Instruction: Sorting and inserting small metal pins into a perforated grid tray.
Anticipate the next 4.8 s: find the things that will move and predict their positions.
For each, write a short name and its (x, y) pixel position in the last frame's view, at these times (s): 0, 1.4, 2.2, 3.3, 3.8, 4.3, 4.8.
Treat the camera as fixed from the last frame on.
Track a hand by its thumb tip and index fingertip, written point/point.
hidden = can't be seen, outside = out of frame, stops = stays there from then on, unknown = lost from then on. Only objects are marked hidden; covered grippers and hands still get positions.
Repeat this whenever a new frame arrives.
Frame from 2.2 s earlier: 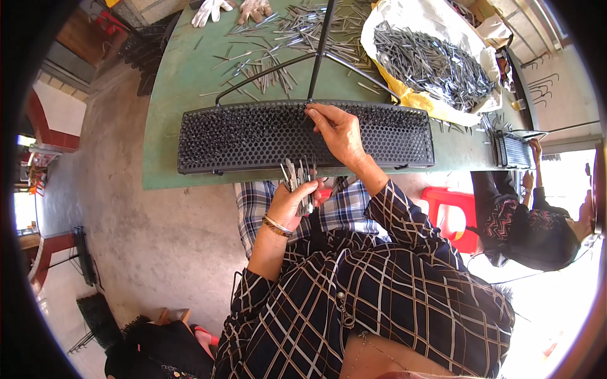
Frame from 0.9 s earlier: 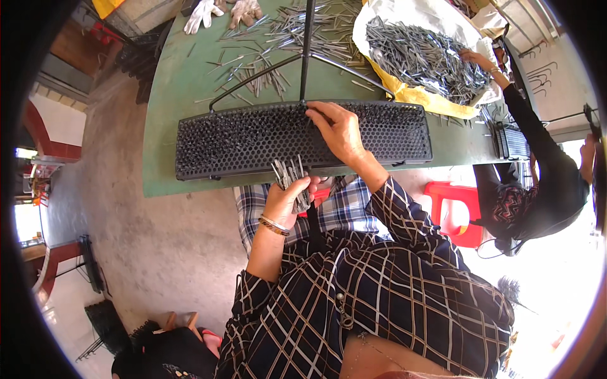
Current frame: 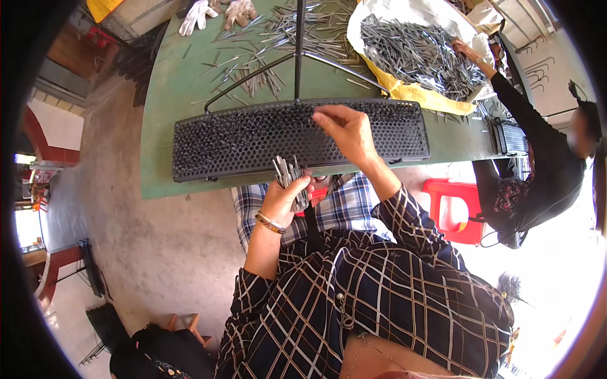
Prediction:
bundle of metal pins: (292, 180) (278, 181) stops
left hand: (307, 180)/(309, 175) (293, 177)/(300, 173) (290, 174)/(295, 169) (292, 179)/(296, 174) stops
right hand: (315, 123)/(314, 117) (269, 119)/(270, 112) (280, 156)/(278, 155) (282, 119)/(278, 112) stops

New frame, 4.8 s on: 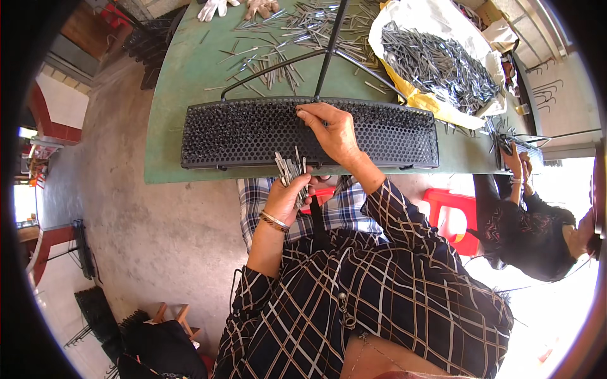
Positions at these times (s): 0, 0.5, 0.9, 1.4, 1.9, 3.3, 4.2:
thin metal pin: hidden hidden hidden hidden (303, 151) (319, 123) (313, 114)
right hand: (304, 116)/(302, 109) (306, 115)/(305, 109) (304, 119)/(303, 112) (302, 124)/(302, 117) (313, 152)/(312, 149) (322, 116)/(323, 108) (320, 119)/(320, 112)

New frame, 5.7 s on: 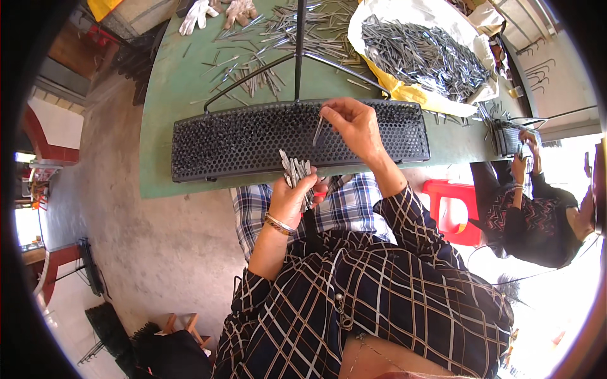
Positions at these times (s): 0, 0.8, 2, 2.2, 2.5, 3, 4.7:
bundle of metal pins: (298, 176) (299, 179) (306, 180) (302, 175) (304, 176) (311, 179) (320, 181)
thin metal pin: hidden hidden hidden (313, 165) (320, 167) (320, 122) hidden
left hand: (312, 173)/(314, 171) (313, 180)/(315, 176) (319, 182)/(322, 177) (315, 176)/(320, 171) (318, 175)/(323, 172) (326, 180)/(329, 177) (332, 184)/(337, 180)
right hand: (325, 114)/(325, 110) (319, 117)/(320, 108) (314, 125)/(315, 119) (315, 151)/(317, 149) (321, 154)/(320, 152) (328, 114)/(328, 108) (322, 122)/(320, 114)

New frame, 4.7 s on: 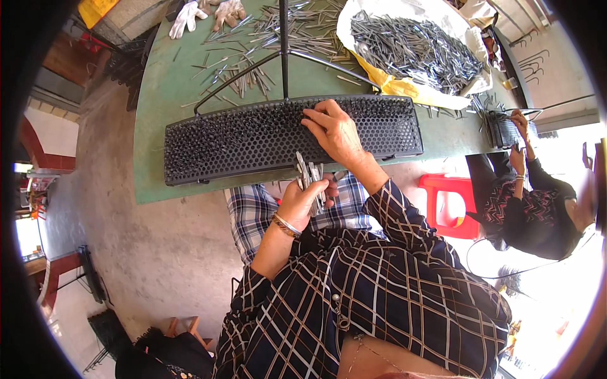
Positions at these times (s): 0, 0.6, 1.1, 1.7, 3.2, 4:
thin metal pin: hidden (318, 168) (318, 117) hidden hidden hidden
left hand: (323, 181)/(329, 178) (337, 187)/(344, 183) (331, 178)/(338, 176) (327, 182)/(327, 178) (325, 169)/(332, 171) (331, 171)/(336, 172)
right hand: (310, 120)/(309, 112) (317, 148)/(313, 151) (323, 107)/(323, 101) (318, 114)/(317, 104) (321, 119)/(319, 110) (333, 107)/(335, 99)

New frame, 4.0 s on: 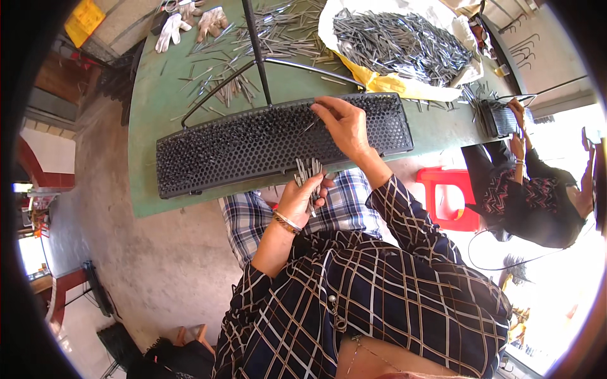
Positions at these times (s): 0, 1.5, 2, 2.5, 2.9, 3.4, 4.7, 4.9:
thin metal pin: (311, 123) hidden (313, 115) (324, 120) (322, 126) hidden hidden hidden
right hand: (317, 109)/(318, 101) (308, 137)/(305, 130) (321, 112)/(321, 110) (320, 120)/(322, 114) (323, 128)/(321, 119) (311, 125)/(316, 123) (318, 157)/(317, 154) (322, 148)/(320, 145)

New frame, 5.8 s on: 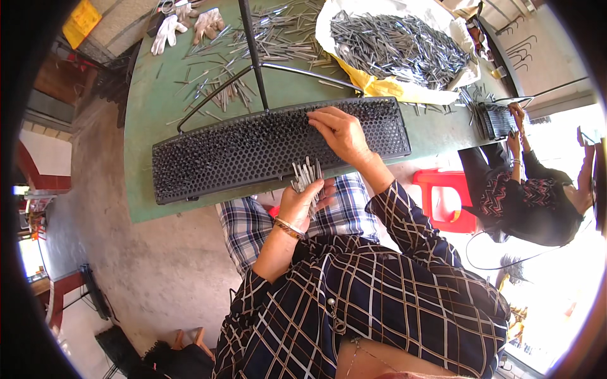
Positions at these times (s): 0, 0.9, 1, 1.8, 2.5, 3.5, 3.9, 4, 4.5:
thin metal pin: hidden (321, 170) (322, 165) (324, 120) (319, 119) hidden hidden hidden hidden
left hand: (319, 181)/(323, 177) (318, 176)/(320, 171) (318, 175)/(320, 171) (320, 178)/(323, 176) (320, 180)/(324, 177) (302, 171)/(312, 171) (319, 182)/(320, 174) (319, 182)/(322, 175) (314, 177)/(318, 172)
right hand: (314, 123)/(312, 115) (321, 154)/(319, 151) (322, 148)/(320, 147) (330, 116)/(329, 109) (326, 119)/(328, 112) (320, 202)/(315, 182) (324, 165)/(322, 160) stops

